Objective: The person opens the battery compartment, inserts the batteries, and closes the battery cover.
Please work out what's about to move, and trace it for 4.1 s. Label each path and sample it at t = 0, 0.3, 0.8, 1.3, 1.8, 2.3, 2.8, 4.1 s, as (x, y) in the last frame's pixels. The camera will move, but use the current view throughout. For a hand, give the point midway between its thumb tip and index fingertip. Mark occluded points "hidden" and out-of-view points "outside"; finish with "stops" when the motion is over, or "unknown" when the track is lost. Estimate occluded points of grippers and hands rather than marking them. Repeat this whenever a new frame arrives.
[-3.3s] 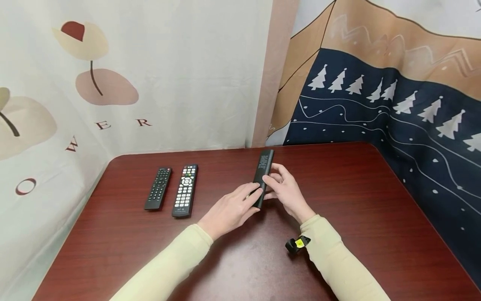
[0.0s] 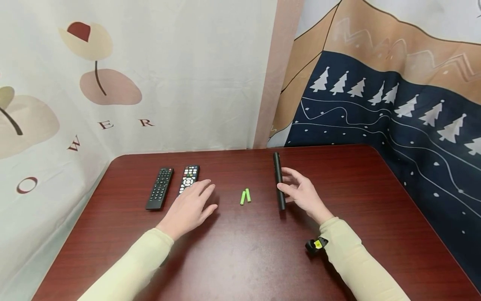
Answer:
long black remote control: (279, 181) (282, 183) (285, 184) (287, 185) (292, 188) (299, 190) (303, 191) (304, 192)
left hand: (208, 196) (201, 196) (191, 194) (182, 191) (171, 191) (163, 190) (159, 191) (157, 191)
right hand: (273, 177) (275, 178) (278, 179) (280, 180) (286, 181) (291, 183) (295, 184) (295, 188)

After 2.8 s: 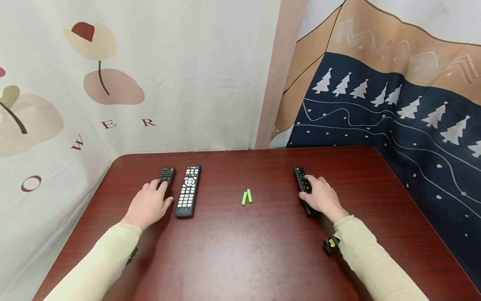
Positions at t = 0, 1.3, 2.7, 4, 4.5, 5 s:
black remote with gray buttons: (162, 188) (162, 187) (176, 183) (198, 180) (205, 180) (215, 182)
left hand: (161, 191) (159, 190) (167, 182) (190, 179) (196, 180) (206, 183)
right hand: (297, 184) (297, 188) (298, 182) (289, 180) (282, 181) (274, 183)

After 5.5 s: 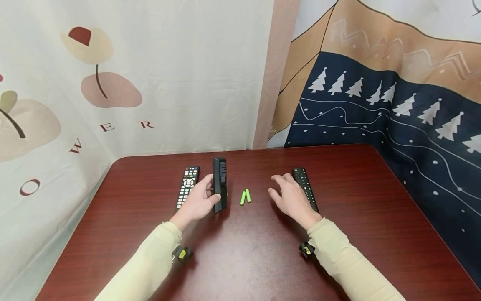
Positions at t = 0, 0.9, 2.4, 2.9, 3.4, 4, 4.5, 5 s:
black remote with gray buttons: (220, 185) (232, 188) (239, 189) (237, 188) (235, 187) stops
black battery cover: (223, 198) (234, 203) (242, 204) (241, 202) (240, 201) (241, 200) (245, 199) (251, 198)
left hand: (213, 185) (224, 188) (233, 187) (231, 188) (229, 187) stops
right hand: (265, 184) (242, 193) (234, 193) (235, 193) (237, 192) (238, 194) (242, 193) (247, 192)

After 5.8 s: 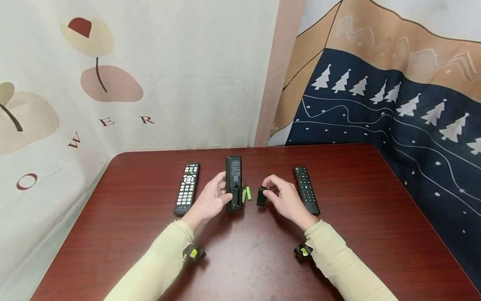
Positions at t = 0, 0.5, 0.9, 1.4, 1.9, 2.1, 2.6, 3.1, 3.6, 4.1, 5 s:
right hand: (257, 191) (260, 193) (261, 195) (262, 195) (262, 195) (262, 195) (258, 195) (250, 194) (243, 195) stops

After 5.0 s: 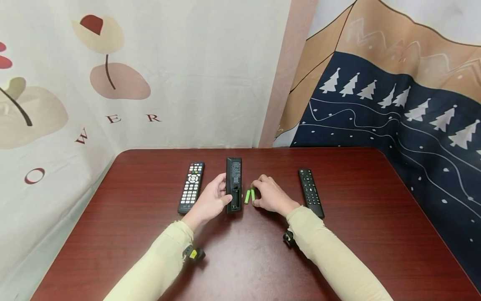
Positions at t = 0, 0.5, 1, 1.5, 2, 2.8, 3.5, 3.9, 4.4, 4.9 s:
green battery: (253, 195) (255, 193) (254, 193) (250, 194) (246, 195) (242, 194) (239, 194) stops
right hand: (246, 197) (248, 194) (247, 194) (242, 196) (239, 196) (234, 195) (233, 194) stops

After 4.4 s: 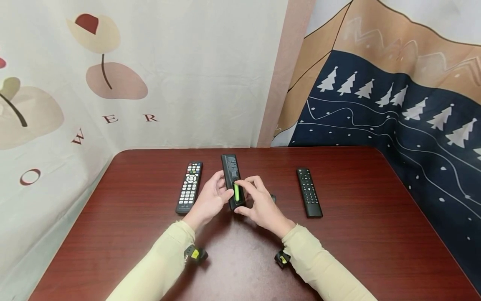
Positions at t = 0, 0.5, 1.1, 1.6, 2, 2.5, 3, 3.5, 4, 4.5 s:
right hand: (229, 197) (228, 196) (228, 196) (228, 196) (231, 197) (235, 199) (237, 201) stops

